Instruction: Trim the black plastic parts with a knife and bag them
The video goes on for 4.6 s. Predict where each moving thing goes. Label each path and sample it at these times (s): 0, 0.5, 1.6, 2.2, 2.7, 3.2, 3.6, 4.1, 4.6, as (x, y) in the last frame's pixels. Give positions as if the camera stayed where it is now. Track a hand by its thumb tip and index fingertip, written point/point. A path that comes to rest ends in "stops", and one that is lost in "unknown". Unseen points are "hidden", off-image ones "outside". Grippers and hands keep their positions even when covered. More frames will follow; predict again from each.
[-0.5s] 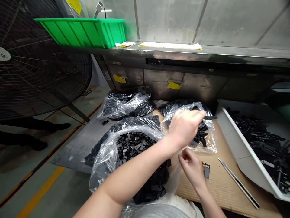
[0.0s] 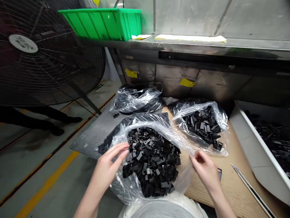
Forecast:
large clear bag of black plastic clips: (146, 156) (147, 159) (139, 141) stops
left hand: (127, 151)/(130, 147) (123, 163)/(122, 156) unknown
right hand: (191, 156)/(196, 162) (193, 155)/(197, 160) (262, 106)/(245, 114) (214, 97)/(211, 108) (197, 97)/(199, 107) (201, 100)/(203, 110) (209, 101)/(208, 111) (201, 102)/(201, 114) (161, 103)/(160, 111)

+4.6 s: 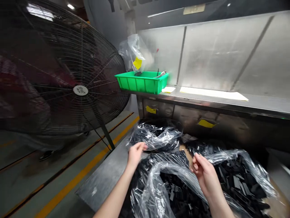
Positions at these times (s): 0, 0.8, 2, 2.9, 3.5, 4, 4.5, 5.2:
small black plastic clip: (139, 158) (158, 184) outside outside outside outside outside outside
left hand: (147, 146)/(148, 147) (152, 186)/(154, 178) outside outside outside outside outside outside
right hand: (195, 154)/(194, 162) (168, 187)/(167, 174) outside outside outside outside outside outside

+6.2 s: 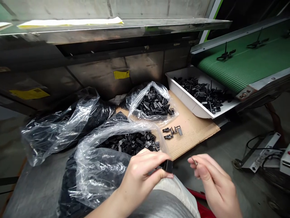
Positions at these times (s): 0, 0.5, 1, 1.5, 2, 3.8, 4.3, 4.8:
crumpled clear bag of black parts: (67, 124) (67, 124) (67, 124) (67, 124) (67, 124) (76, 125) (65, 134) (68, 128)
slim metal knife: (198, 164) (176, 162) (183, 154) (180, 150) (174, 158) hidden hidden hidden
small black plastic clip: (168, 166) (167, 163) (169, 163) (161, 155) (162, 157) hidden hidden hidden
left hand: (172, 172)/(174, 166) (170, 168)/(172, 162) (177, 171)/(177, 163) (163, 156)/(162, 144) (167, 161)/(169, 154) (11, 117)/(14, 115) outside outside
right hand: (199, 163)/(190, 159) (176, 165)/(171, 173) (174, 152)/(178, 159) (180, 152)/(174, 148) (177, 160)/(169, 154) (80, 143)/(71, 138) (73, 144)/(73, 149) (51, 157)/(51, 149)

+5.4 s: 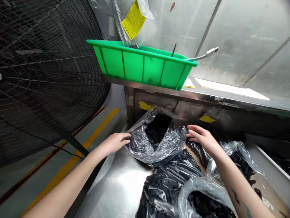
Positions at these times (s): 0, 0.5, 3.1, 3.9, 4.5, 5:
large clear bag of black plastic clips: (188, 194) outside outside outside outside outside
crumpled clear bag of black parts: (156, 137) (166, 144) stops
left hand: (132, 140)/(134, 139) outside (114, 213)/outside outside outside (175, 208)/(172, 208)
right hand: (189, 131)/(185, 127) (234, 211)/(234, 199) (215, 174)/(208, 169) outside (208, 215)/(204, 204) (181, 211)/(179, 191)

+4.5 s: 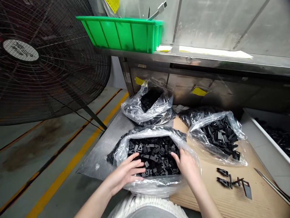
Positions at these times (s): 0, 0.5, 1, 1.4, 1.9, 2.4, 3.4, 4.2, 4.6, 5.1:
large clear bag of black plastic clips: (153, 157) (152, 159) (152, 159) (152, 159) (152, 159) (152, 159) (152, 159) (152, 165) (154, 164) (154, 162)
handful of black plastic clips: hidden (153, 158) (144, 164) (149, 161) (150, 98) hidden hidden hidden hidden hidden
handful of black plastic clips: hidden hidden hidden hidden hidden hidden hidden hidden (167, 182) (171, 167)
left hand: (142, 160)/(141, 155) (147, 142)/(151, 148) (143, 153)/(147, 152) (149, 151)/(151, 149) (149, 88)/(152, 91) (144, 84)/(145, 85) (138, 119)/(141, 120) (153, 198)/(156, 195) (160, 180)/(155, 169) (163, 158)/(169, 162)
right hand: (174, 152)/(176, 150) (153, 146)/(157, 139) (148, 163)/(146, 153) (157, 151)/(153, 148) (152, 89)/(152, 90) (160, 92)/(160, 94) (150, 179)/(153, 158) (172, 151)/(171, 147) (179, 168)/(180, 159) (175, 159)/(176, 152)

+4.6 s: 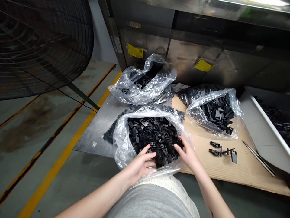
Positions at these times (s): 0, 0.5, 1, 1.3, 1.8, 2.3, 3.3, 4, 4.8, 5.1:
handful of black plastic clips: (163, 154) (167, 142) (161, 141) (158, 136) (154, 118) (147, 78) hidden hidden hidden hidden
handful of black plastic clips: hidden hidden hidden hidden hidden hidden hidden (155, 151) (158, 136) (160, 133)
left hand: (157, 153)/(152, 144) (160, 134)/(166, 137) (158, 131)/(163, 132) (152, 125)/(157, 122) (149, 105)/(155, 103) (143, 61)/(143, 61) (162, 139)/(164, 136) (150, 140)/(159, 146) (148, 128)/(152, 129) (150, 127)/(151, 128)
right hand: (175, 142)/(176, 135) (172, 135)/(172, 128) (160, 142)/(160, 134) (177, 129)/(174, 123) (165, 107)/(164, 104) (155, 81)/(154, 80) (154, 133)/(155, 124) (149, 141)/(152, 136) (182, 124)/(170, 123) (186, 122)/(174, 118)

